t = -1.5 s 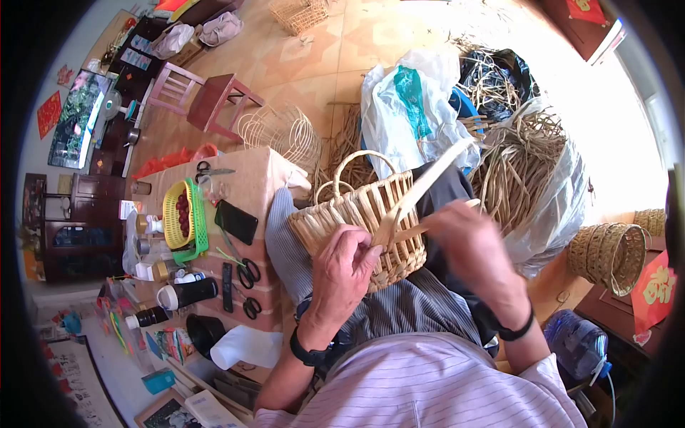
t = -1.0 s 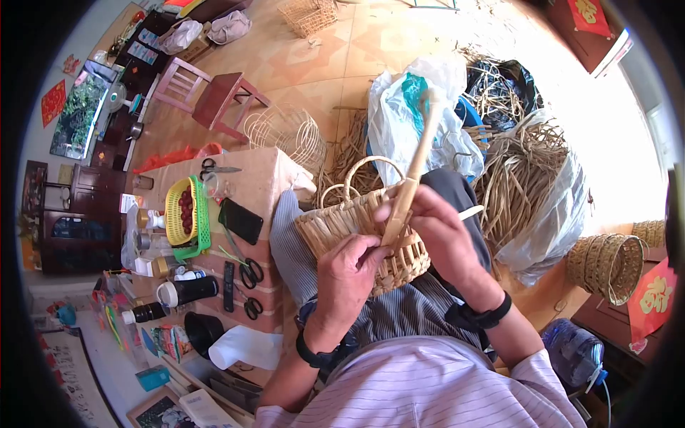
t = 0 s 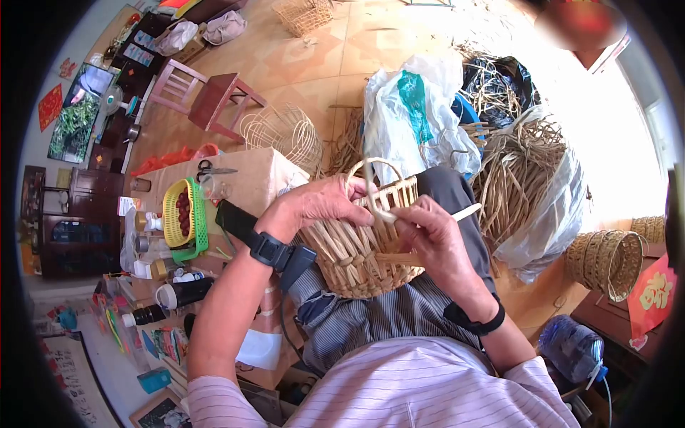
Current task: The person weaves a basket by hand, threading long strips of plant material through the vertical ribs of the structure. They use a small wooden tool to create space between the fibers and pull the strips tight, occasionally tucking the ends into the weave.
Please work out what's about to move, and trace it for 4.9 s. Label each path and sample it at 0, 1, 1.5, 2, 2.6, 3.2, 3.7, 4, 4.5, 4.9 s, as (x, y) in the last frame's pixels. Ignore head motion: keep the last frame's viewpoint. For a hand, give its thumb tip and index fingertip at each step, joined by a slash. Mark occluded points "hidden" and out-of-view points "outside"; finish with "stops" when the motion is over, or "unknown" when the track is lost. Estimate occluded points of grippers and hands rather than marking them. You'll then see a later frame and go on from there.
woven basket with handles: (362, 238) (354, 249) (362, 249) (362, 247) (359, 246) (365, 242) (363, 243) (363, 243) (360, 245) (360, 238)
long dried plant strip: (380, 212) (395, 202) (395, 205) (392, 206) (398, 174) (405, 173) (398, 177) (404, 182) stops
left hand: (371, 224)/(380, 210) (373, 230)/(380, 218) (375, 234)/(387, 209) (378, 233)/(389, 216) (373, 184)/(373, 200) (378, 217)/(380, 216) (382, 215)/(385, 213) (384, 212)/(383, 213) (382, 205)/(386, 208) (362, 212)/(362, 219)
right hand: (395, 226)/(391, 213) (384, 249)/(394, 239) (381, 245)/(392, 239) (387, 244)/(399, 238) (395, 231)/(409, 236) (392, 232)/(406, 238) (390, 236)/(406, 243) (392, 231)/(407, 239) (391, 259)/(392, 247) (398, 258)/(389, 247)

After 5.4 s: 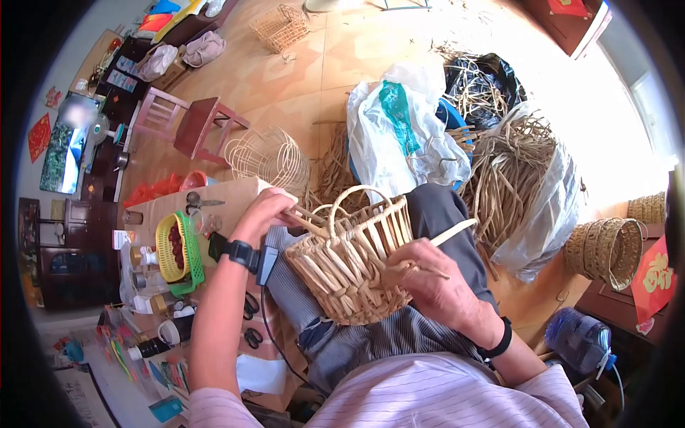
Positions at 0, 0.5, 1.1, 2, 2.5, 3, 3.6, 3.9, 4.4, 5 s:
long dried plant strip: (316, 228) (308, 224) (272, 194) (369, 251) (373, 251) (376, 254) (377, 254) (377, 251) (375, 257) (382, 260)
left hand: (293, 201)/(294, 203) (289, 212)/(293, 210) (214, 176)/(214, 176) (343, 216)/(350, 220) (366, 254)/(371, 250) (362, 263)/(378, 246) (364, 263)/(376, 249) (362, 262)/(372, 241) (361, 267)/(376, 260) (363, 269)/(379, 254)
right hand: (404, 290)/(389, 279) (386, 269)/(392, 257) (391, 268)/(396, 262) (391, 265)/(396, 253) (394, 264)/(395, 249) (396, 266)/(399, 258) (396, 266)/(394, 261) (394, 266)/(395, 254) (396, 271)/(394, 262) (395, 275)/(399, 269)

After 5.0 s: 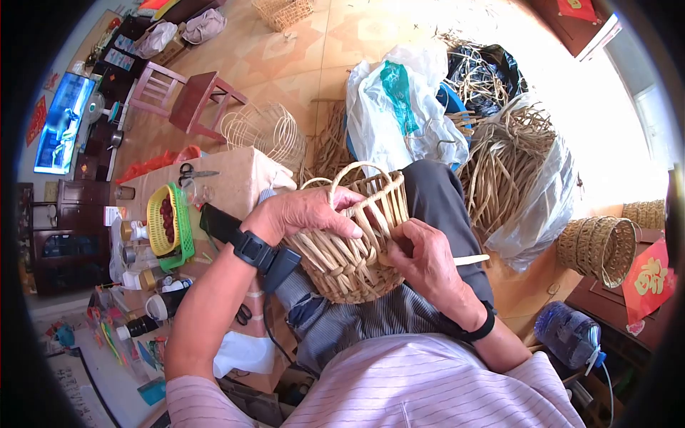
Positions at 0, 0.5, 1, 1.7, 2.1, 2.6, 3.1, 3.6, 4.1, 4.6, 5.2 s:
long dried plant strip: (380, 230) (379, 230) (379, 230) (381, 230) (379, 233) (373, 236) (392, 286) (462, 246) (413, 253) (421, 238) (405, 242)
right hand: (392, 247)/(396, 241) (394, 249)/(398, 232) (390, 244)/(394, 233) (398, 251)/(395, 240) (390, 261)/(393, 246) (389, 250)/(392, 243) (430, 348)/(433, 347) (549, 218)/(554, 200) (446, 269)/(455, 265) (447, 236)/(458, 234) (417, 247)/(419, 240)

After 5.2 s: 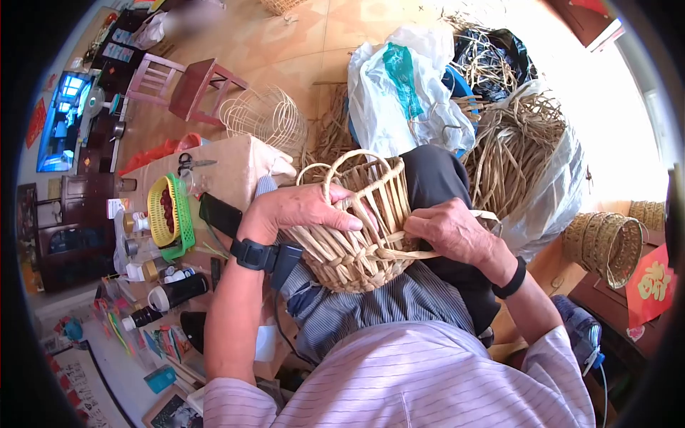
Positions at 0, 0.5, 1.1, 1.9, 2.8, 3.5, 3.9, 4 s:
long dried plant strip: (405, 234) (436, 210) (438, 191) (445, 215) stops
long dried plant strip: (420, 255) (399, 259) (404, 239) (456, 270) (368, 189) (377, 184) (454, 261) (459, 244)
left hand: (359, 228)/(370, 220) (357, 232)/(368, 216) (355, 232)/(367, 211) (354, 230)/(374, 202) (361, 215)/(371, 193) (360, 213)/(372, 191) (360, 216)/(377, 199) (360, 216)/(378, 199)
right hand: (416, 240)/(419, 233) (408, 265)/(416, 255) (427, 233)/(425, 229) (481, 258)/(464, 272) (381, 228)/(392, 223) (388, 225)/(395, 212) (486, 183)/(470, 189) (523, 175)/(506, 175)

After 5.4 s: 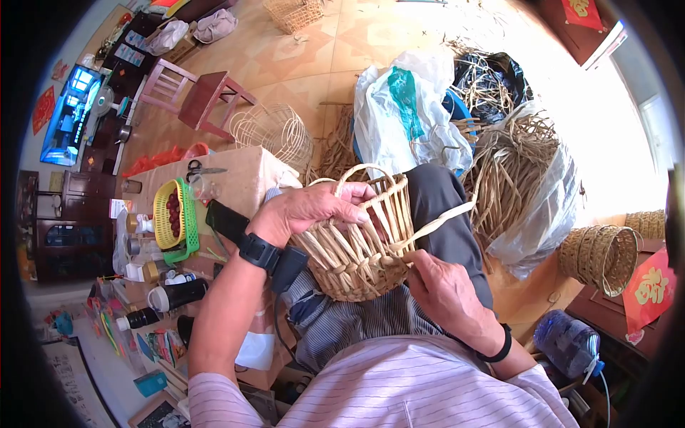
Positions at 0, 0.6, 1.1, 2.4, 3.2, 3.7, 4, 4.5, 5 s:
woven basket with handles: (355, 238) (357, 237) (351, 241) (354, 245) (355, 244) (351, 221) (359, 224) (354, 232) (355, 240)
long dried plant strip: (405, 259) (469, 259) (436, 263) (373, 220) (377, 224) (313, 196) (340, 160) (351, 150) (393, 221)
left hand: (368, 218)/(383, 208) (366, 217)/(379, 208) (363, 221)/(380, 206) (359, 224)/(367, 222) (377, 234)/(384, 235) (283, 168)/(280, 164) (286, 152)/(286, 154) (327, 154)/(324, 150) (374, 218)/(377, 212)
right hand: (413, 275)/(410, 258) (389, 253)/(390, 243) (391, 242)/(393, 237) (397, 239)/(399, 234) (402, 243)/(405, 237) (400, 251)/(400, 235) (413, 231)/(417, 220) (397, 244)/(404, 230) (403, 239)/(410, 231)

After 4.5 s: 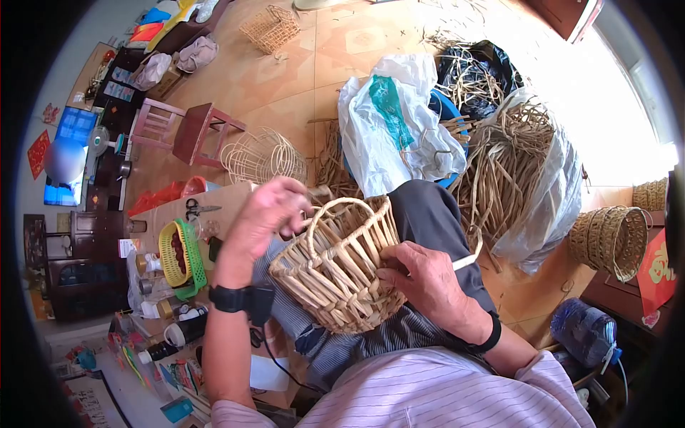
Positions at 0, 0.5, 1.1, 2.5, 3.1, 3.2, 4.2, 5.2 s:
woven basket with handles: (338, 267) (341, 274) (347, 278) (328, 293) (328, 304) (329, 300) (341, 289) (347, 283)
long dried plant strip: (319, 193) (372, 256) (364, 259) (414, 310) (372, 303) (380, 308) (410, 273) (410, 272)
left hand: (302, 195)/(300, 189) (357, 251)/(362, 242) (373, 261)/(382, 257) (329, 263)/(323, 238) (320, 287)/(314, 261) (318, 288)/(312, 261) (322, 278)/(290, 239) (347, 309)/(356, 303)
right hand: (383, 274)/(388, 260) (388, 268)/(395, 259) (396, 270)/(384, 261) (522, 246)/(516, 236) (386, 305)/(395, 300) (389, 302)/(400, 298) (431, 265)/(437, 261) (428, 264)/(437, 258)

